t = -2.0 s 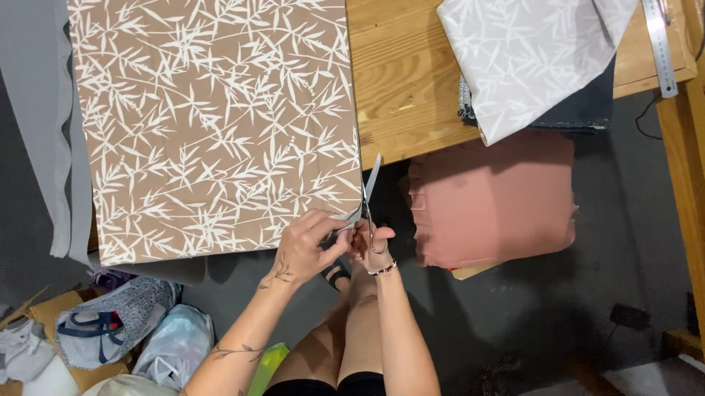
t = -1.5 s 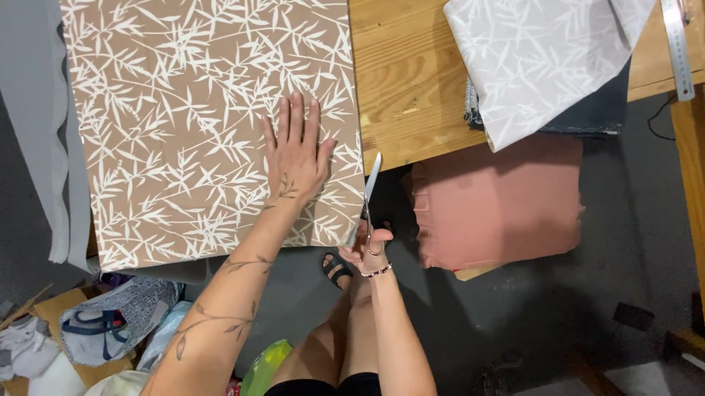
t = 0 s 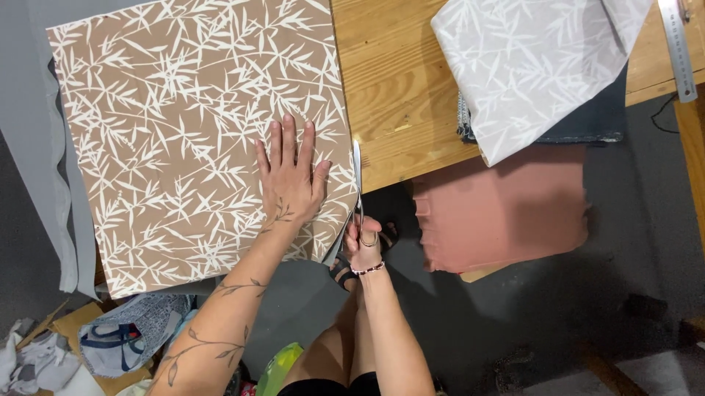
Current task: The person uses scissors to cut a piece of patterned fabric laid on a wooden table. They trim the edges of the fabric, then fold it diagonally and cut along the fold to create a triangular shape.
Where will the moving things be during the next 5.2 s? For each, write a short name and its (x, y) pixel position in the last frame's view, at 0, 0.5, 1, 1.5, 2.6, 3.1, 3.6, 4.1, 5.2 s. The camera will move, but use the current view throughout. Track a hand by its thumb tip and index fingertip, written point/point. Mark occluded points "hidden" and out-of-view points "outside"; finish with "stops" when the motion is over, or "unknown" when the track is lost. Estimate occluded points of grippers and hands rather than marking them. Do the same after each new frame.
metal scissors: (359, 200) (361, 201) (402, 228) (391, 214) (385, 203) (375, 200) (381, 197) (379, 215) (355, 170)
brown fabric with white leaf print: (204, 141) (204, 141) (204, 141) (204, 141) (207, 137) (209, 133) (209, 132) (205, 128) (204, 115)
gray fabric sheet: (31, 77) (31, 77) (31, 77) (31, 77) (28, 102) (27, 107) (31, 108) (37, 101) (37, 101)
left hand: (329, 161)/(311, 122) (328, 160)/(311, 122) (328, 161)/(309, 123) (330, 165)/(312, 128) (365, 215)/(344, 192) (353, 212)/(344, 197) (347, 205)/(341, 197) (330, 203)/(331, 197) (312, 90)/(296, 56)
right hand: (378, 224)/(355, 235) (367, 222)/(358, 241) (374, 253)/(375, 250) (347, 224)/(371, 233) (355, 233)/(372, 233) (343, 231)/(363, 229) (348, 227)/(369, 224) (378, 242)/(373, 252) (375, 182)/(337, 191)

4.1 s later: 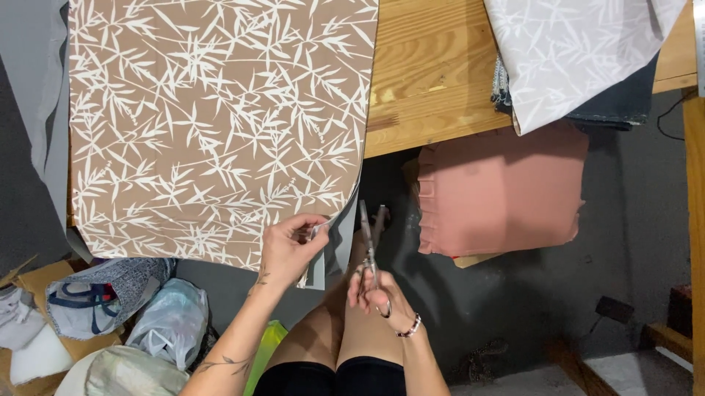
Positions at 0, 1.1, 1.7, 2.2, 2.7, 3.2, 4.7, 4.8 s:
metal scissors: (370, 253) (357, 204) (348, 200) (350, 185) (353, 172) (355, 158) stops
brown fabric with white leaf print: (218, 126) (222, 117) (222, 117) (222, 117) (222, 117) (222, 117) (226, 86) (224, 81)
gray fabric sheet: (35, 61) (35, 61) (35, 61) (35, 61) (35, 61) (35, 61) outside outside
left hand: (325, 230)/(328, 224) (336, 117)/(329, 80) (339, 121)/(331, 79) (337, 120)/(330, 79) (338, 119)/(330, 78) (338, 120)/(330, 78) (342, 120)/(332, 78) (338, 96)/(331, 69)
right hand: (364, 283)/(355, 285) (375, 223)/(335, 218) (358, 236)/(332, 240) (361, 219)/(333, 225) (368, 199)/(338, 207) (367, 181)/(341, 194) (366, 179)/(346, 198) (366, 182)/(346, 199)

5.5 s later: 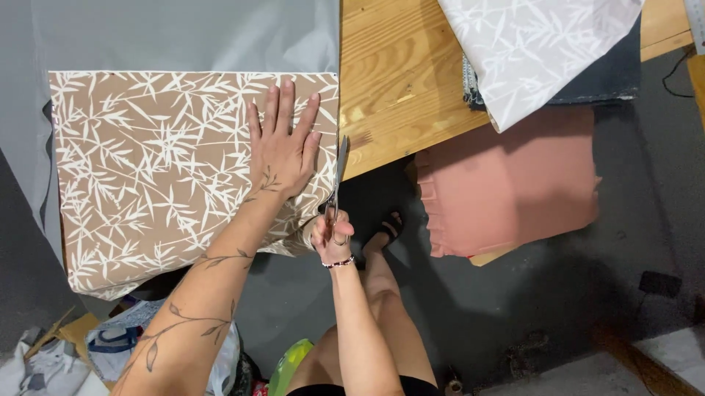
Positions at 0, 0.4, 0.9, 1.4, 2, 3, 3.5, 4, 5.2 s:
metal scissors: (335, 196) (336, 188) (372, 197) (383, 218) (376, 240) (383, 213) (355, 197) (348, 185) (338, 154)
gray fabric sheet: (185, 35) (185, 35) (185, 35) (185, 35) (194, 57) (194, 48) (214, 63) stops
left hand: (318, 131)/(319, 94) (319, 132)/(319, 94) (322, 135)/(320, 98) (327, 188)/(326, 163) (330, 223)/(324, 206) (324, 209)/(329, 198) (317, 209)/(327, 199) (318, 208)/(324, 199) (328, 110)/(328, 69)
right hand: (353, 229)/(323, 228) (351, 222)/(327, 224) (382, 222)/(357, 228) (332, 212)/(356, 207) (333, 233)/(352, 239) (354, 228)/(355, 237) (353, 227)/(334, 217) (354, 205)/(344, 222) (338, 177)/(323, 188)

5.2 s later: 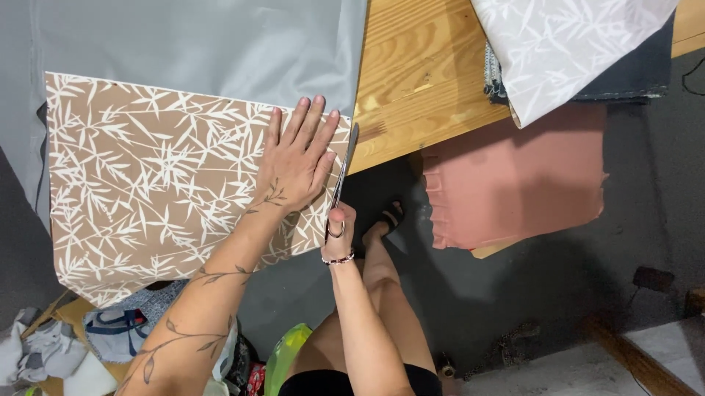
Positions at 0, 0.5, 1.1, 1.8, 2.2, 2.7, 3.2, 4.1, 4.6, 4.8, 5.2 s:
metal scissors: (340, 185) (339, 184) (344, 196) (299, 281) (301, 277) (307, 307) (365, 301) (365, 290) stops
right hand: (338, 211)/(321, 215) (337, 207)/(328, 217) (357, 215)/(317, 209) (287, 310)/(274, 308) (298, 306)/(275, 305) (300, 334)/(286, 335) (363, 330)/(377, 337) (365, 326)/(392, 327) (359, 329)/(386, 333) stops

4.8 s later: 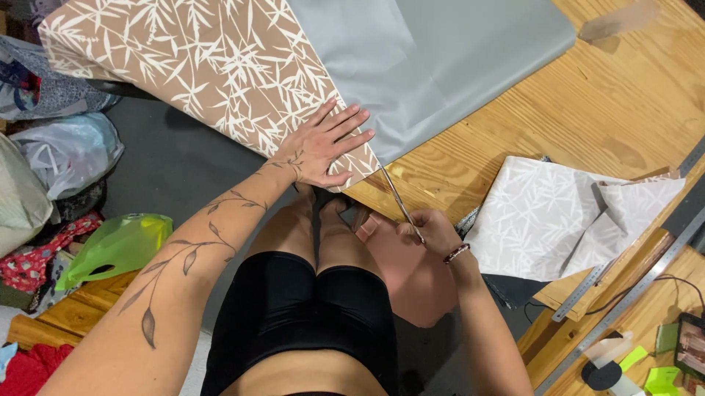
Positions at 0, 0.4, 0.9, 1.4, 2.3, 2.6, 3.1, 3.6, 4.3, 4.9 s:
metal scissors: (400, 204) (401, 203) (403, 205) (399, 198) (392, 185) (390, 179) (388, 176) (383, 167) (376, 158) (375, 150)
left hand: (352, 173)/(376, 134) (353, 173)/(375, 134) (352, 175)/(376, 134) (351, 175)/(372, 126) (330, 100)/(307, 56) stops
right hand: (389, 231)/(409, 241) (391, 230)/(405, 239) (389, 230)/(408, 239) (388, 223)/(405, 230) (383, 210)/(403, 220) (381, 202)/(411, 205) (378, 200)/(413, 200) (369, 186)/(394, 194) (359, 178)/(384, 189) (357, 173)/(380, 182)

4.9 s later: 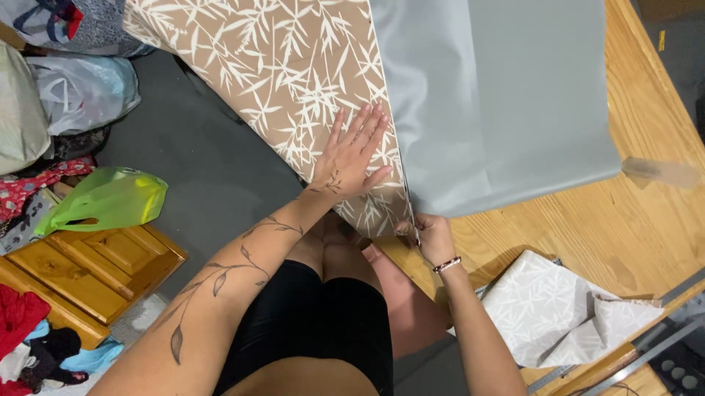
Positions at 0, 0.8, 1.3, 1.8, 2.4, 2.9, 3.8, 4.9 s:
metal scissors: (411, 209) (407, 195) (406, 187) (403, 179) (402, 168) (401, 159) (401, 150) (397, 126)
left hand: (391, 167)/(388, 117) (393, 166)/(386, 116) (392, 167)/(386, 114) (389, 159)/(381, 109) (372, 88)/(364, 39) (372, 89)/(364, 37) stops
right hand: (389, 225)/(407, 239) (387, 213)/(403, 225) (386, 203)/(401, 218) (382, 193)/(403, 207) (378, 186)/(397, 199) (385, 179)/(406, 191) (384, 161)/(405, 179) (380, 141)/(402, 157)

